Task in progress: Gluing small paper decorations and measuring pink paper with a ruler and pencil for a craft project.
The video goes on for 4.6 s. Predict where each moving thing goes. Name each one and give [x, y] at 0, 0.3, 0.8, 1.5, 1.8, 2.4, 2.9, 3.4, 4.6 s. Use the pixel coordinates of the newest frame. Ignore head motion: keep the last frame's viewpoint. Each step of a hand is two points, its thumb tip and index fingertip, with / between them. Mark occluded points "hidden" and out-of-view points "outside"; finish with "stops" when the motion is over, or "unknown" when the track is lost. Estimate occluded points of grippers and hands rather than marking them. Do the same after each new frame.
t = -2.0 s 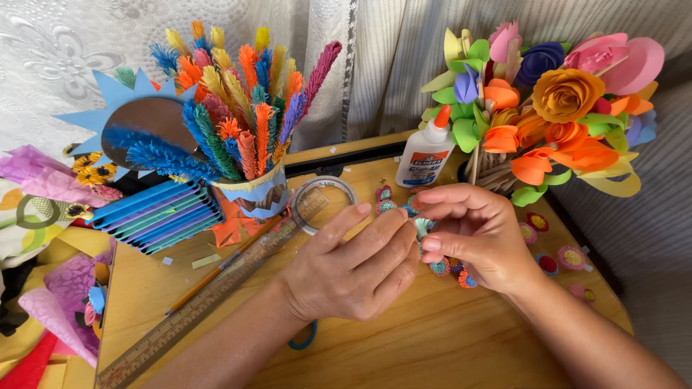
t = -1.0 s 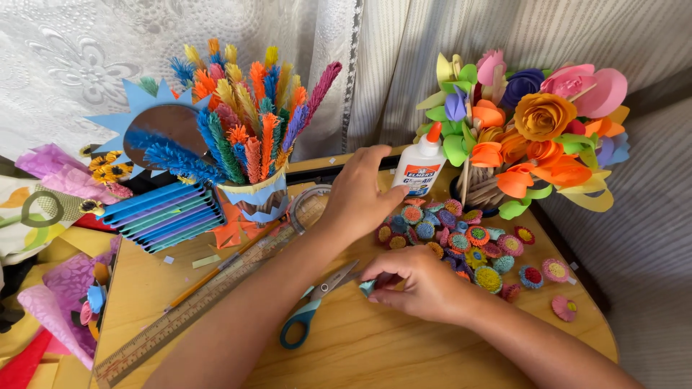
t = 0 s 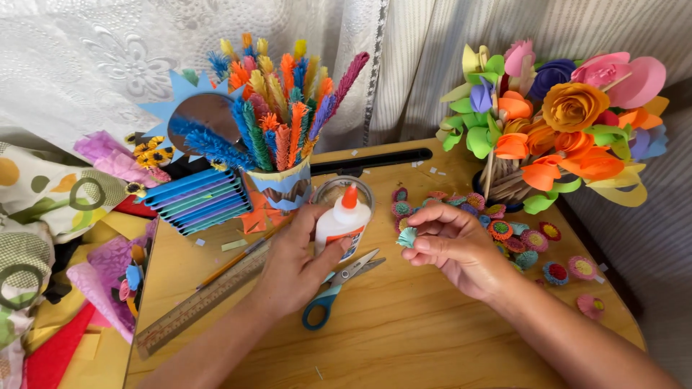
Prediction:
white Elmer's glue bottle with orange cap: [342, 227] [338, 240] [315, 222] [349, 205] [383, 206] [368, 184] [345, 162] [350, 165] [353, 168]
small mint-green fringed paper flower: [408, 238] [410, 231] [414, 225] [415, 217] [415, 220] [417, 217] [425, 226] stops
left hand: [343, 241]/[338, 219] [344, 264]/[341, 236] [306, 252]/[299, 208] [361, 215]/[348, 186] [395, 222]/[389, 177] [390, 211]/[378, 171] [381, 192]/[376, 176] [379, 190]/[377, 176] [385, 198]/[384, 184]
right hand: [417, 246]/[410, 224] [413, 244]/[417, 219] [417, 240]/[424, 214] [417, 233]/[425, 208] [417, 234]/[424, 209] [418, 229]/[427, 205] [425, 242]/[442, 223] [428, 244]/[446, 231] [430, 232]/[444, 224]

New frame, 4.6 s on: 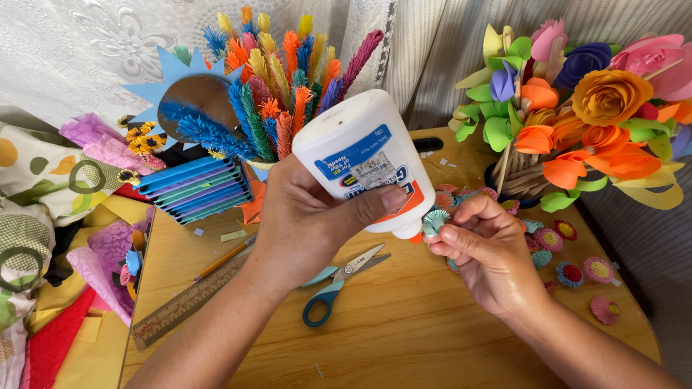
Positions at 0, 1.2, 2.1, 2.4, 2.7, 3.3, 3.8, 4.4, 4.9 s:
white Elmer's glue bottle with orange cap: [365, 165] [438, 121] [430, 142] stops
small mint-green fringed paper flower: [436, 223] [388, 289] [414, 248] [407, 237] [403, 237] [404, 244] [431, 239] stops
left hand: [401, 200]/[400, 183] [431, 151]/[424, 153] [421, 209]/[454, 208] [374, 271]/[398, 251] [372, 270]/[397, 255] [387, 276]/[381, 240] [425, 268]/[403, 225] [420, 257]/[413, 242] [419, 255]/[415, 244]
right hand: [444, 232]/[459, 224] [393, 299]/[404, 281] [424, 244]/[434, 234] [417, 243]/[425, 236] [411, 247]/[421, 238] [413, 251]/[420, 243] [443, 251]/[456, 246] [438, 256]/[447, 239] [436, 259]/[449, 244]

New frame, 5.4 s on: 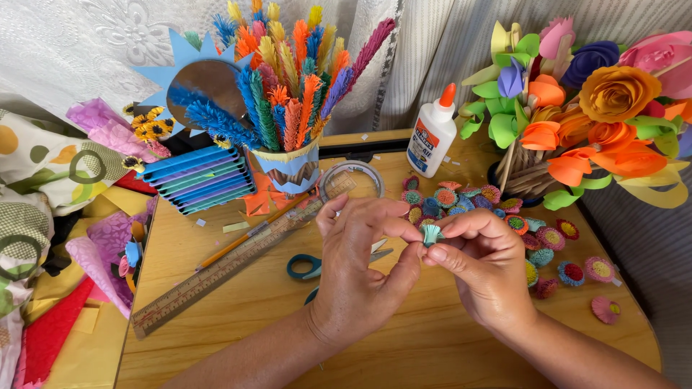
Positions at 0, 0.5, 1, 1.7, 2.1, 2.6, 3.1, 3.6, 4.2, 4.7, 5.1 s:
small mint-green fringed paper flower: [430, 233] [429, 237] [429, 240] [428, 244] [428, 247] [428, 239] [424, 239] [422, 244] [420, 244] [418, 237] [417, 236]
left hand: [415, 246]/[413, 236] [414, 249]/[411, 236] [411, 251]/[411, 241] [413, 247]/[413, 227] [408, 242]/[432, 219] [416, 250]/[409, 232] [410, 245]/[403, 207] [409, 252]/[408, 232] [407, 247]/[401, 190] [411, 243]/[395, 190] [407, 243]/[398, 200]
right hand: [432, 252]/[447, 237] [428, 258]/[447, 244] [430, 260]/[447, 245] [428, 262]/[445, 247] [428, 263]/[442, 251] [432, 258]/[424, 251] [427, 253]/[430, 240] [423, 258]/[432, 242] [422, 259]/[429, 250] [421, 252]/[419, 242] [424, 254]/[425, 239]

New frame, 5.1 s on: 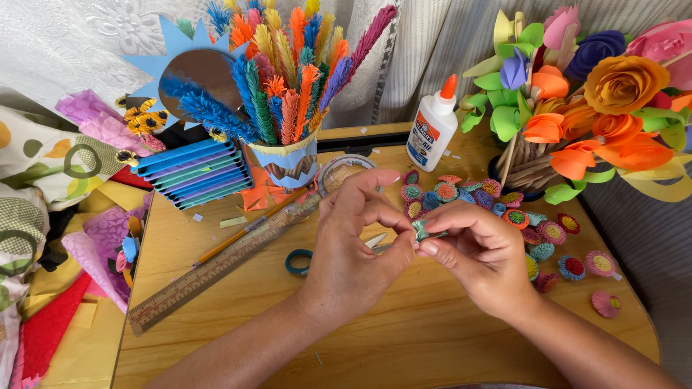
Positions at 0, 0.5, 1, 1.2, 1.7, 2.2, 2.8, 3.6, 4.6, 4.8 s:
small mint-green fringed paper flower: [419, 230] [427, 234] [424, 232] [424, 233] [425, 231] [432, 233] [428, 230] [428, 225] [433, 210] [434, 211]
left hand: [409, 238]/[399, 193] [409, 240]/[419, 206] [407, 240]/[407, 236] [409, 240]/[410, 225] [408, 238]/[416, 205] [417, 238]/[415, 211] [414, 236]/[414, 208] [412, 232]/[414, 192] [409, 256]/[432, 219] [406, 252]/[427, 216]
right hand: [426, 248]/[428, 233] [429, 253]/[445, 241] [423, 252]/[439, 239] [426, 248]/[442, 237] [424, 247]/[437, 221] [442, 247]/[449, 201] [432, 243]/[448, 201] [432, 240]/[445, 190] [437, 223]/[439, 181] [439, 222]/[438, 180]

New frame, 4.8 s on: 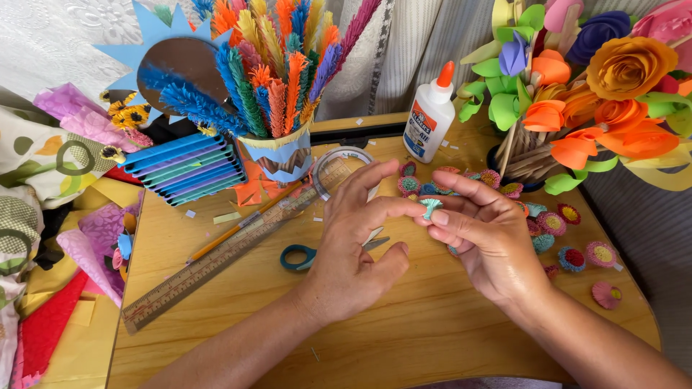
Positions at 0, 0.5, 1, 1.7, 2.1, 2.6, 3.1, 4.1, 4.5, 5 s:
small mint-green fringed paper flower: [430, 207] [429, 205] [429, 204] [432, 197] [434, 196] [435, 196] [434, 197] [448, 197] [446, 200] [449, 206]
left hand: [401, 251]/[422, 213] [394, 231]/[427, 214] [384, 226]/[410, 189] [419, 114]/[453, 54] [417, 107]/[456, 55] [408, 113]/[450, 59] [417, 106]/[448, 54] [438, 200]/[423, 152] [437, 206]/[430, 154] [439, 215]/[434, 160]
right hand: [436, 218]/[435, 175] [436, 218]/[437, 176] [436, 215]/[434, 173] [441, 206]/[448, 163] [442, 207]/[447, 163] [443, 206]/[448, 162] [442, 207]/[447, 163] [452, 209]/[459, 163] [452, 213]/[461, 166] [457, 218]/[471, 169]

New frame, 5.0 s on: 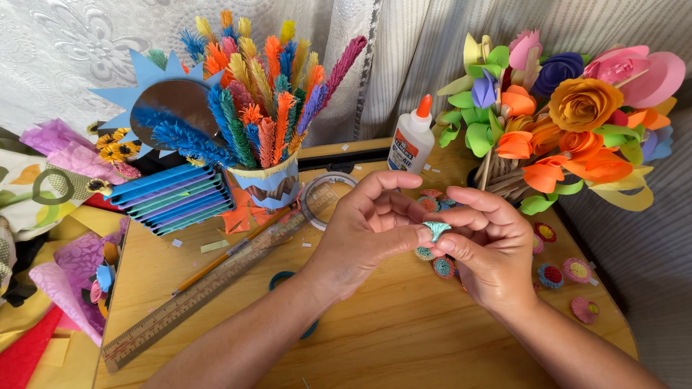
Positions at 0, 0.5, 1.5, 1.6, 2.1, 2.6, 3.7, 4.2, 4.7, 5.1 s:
small mint-green fringed paper flower: [436, 230] [426, 225] [417, 211] [420, 212] [431, 219] [429, 219] [377, 261] [364, 276] [359, 289] [363, 293]
left hand: [427, 239]/[420, 187] [417, 227]/[417, 176] [415, 226]/[411, 170] [416, 226]/[414, 171] [419, 232]/[416, 169] [420, 236]/[421, 173] [335, 271]/[325, 289] [363, 295]/[354, 279] [352, 295]/[347, 277] [349, 296]/[347, 276]
right hand: [444, 241]/[454, 194] [429, 238]/[440, 182] [423, 241]/[424, 221] [424, 239]/[426, 221] [431, 236]/[452, 195] [436, 232]/[462, 181] [389, 267]/[389, 258] [378, 282]/[379, 269] [371, 309]/[369, 249] [370, 311]/[373, 250]

